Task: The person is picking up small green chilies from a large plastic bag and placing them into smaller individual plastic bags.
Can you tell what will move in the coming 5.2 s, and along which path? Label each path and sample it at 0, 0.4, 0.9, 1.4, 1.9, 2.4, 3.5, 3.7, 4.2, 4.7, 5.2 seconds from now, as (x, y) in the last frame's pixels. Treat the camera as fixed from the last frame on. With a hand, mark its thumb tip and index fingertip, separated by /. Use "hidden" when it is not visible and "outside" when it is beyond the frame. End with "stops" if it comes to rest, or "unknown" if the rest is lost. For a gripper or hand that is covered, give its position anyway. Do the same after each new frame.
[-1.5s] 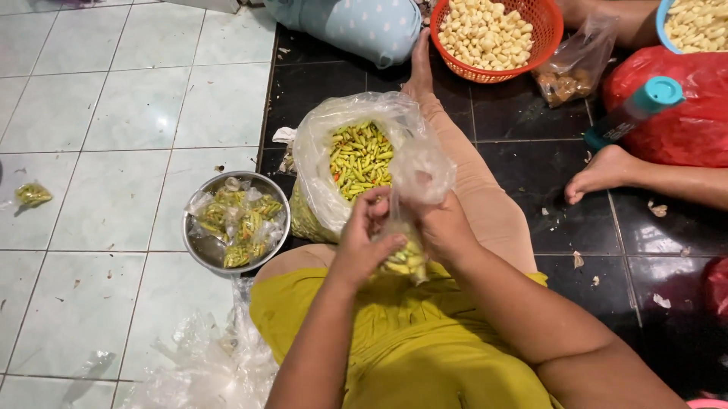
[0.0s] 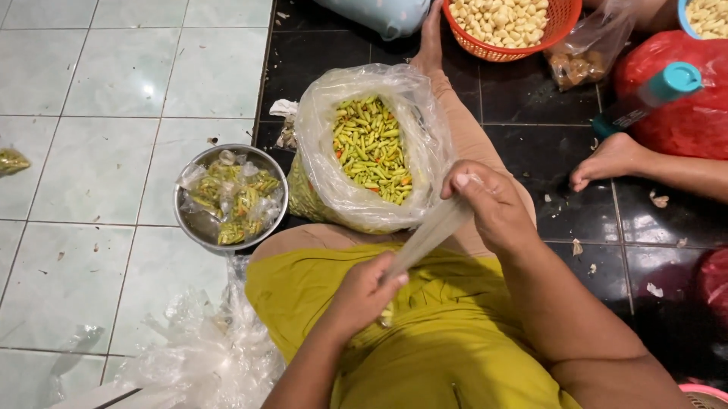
small plastic bag of green chilies: (392, 290) (314, 212) (366, 258) (366, 244) (381, 222) (373, 232) (205, 220) stops
empty clear plastic bag: hidden hidden hidden hidden hidden hidden hidden (256, 256) (352, 239) (408, 205) (389, 276)
bunch of clear plastic bags: (205, 352) (205, 352) (205, 352) (205, 352) (205, 352) (205, 352) (222, 316) (234, 317) (243, 328) (233, 341) (221, 337)
left hand: (400, 280)/(399, 279) (297, 210)/(298, 210) (354, 236)/(355, 232) (365, 225)/(365, 217) (388, 225)/(380, 225) (379, 229)/(379, 238) (216, 289)/(206, 295) (236, 287)/(226, 290) (319, 288)/(316, 258) (234, 342)/(198, 304) (392, 268)/(396, 262)
right hand: (460, 179)/(447, 194) (396, 252)/(398, 244) (397, 237)/(401, 229) (376, 252)/(387, 237) (386, 223)/(396, 222) (386, 226)/(387, 225) (379, 231)/(378, 226) (349, 253)/(344, 228) (385, 195)/(385, 194) (467, 157)/(465, 160) (401, 239)/(421, 244)

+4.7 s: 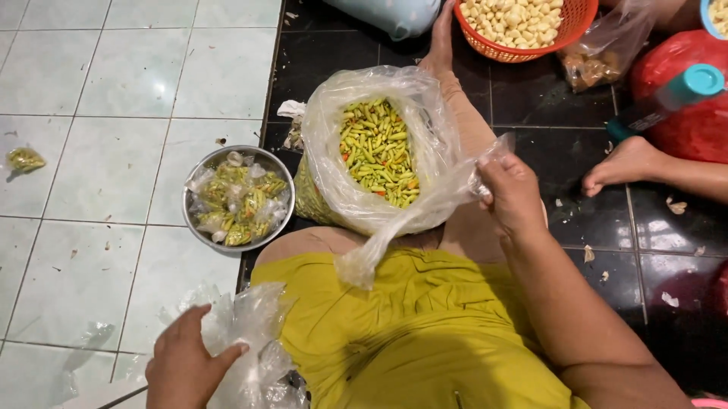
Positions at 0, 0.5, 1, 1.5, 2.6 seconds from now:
empty clear plastic bag: (421, 212) (401, 286) (405, 212) (403, 209) (442, 208)
left hand: (246, 348)/(210, 310) (404, 278)/(408, 272) (391, 282)/(392, 271) (392, 252)/(395, 234) (417, 245)/(417, 253)
right hand: (482, 164)/(480, 166) (413, 248)/(434, 254) (533, 166)/(485, 157) (419, 220)/(420, 231) (466, 165)/(460, 188)

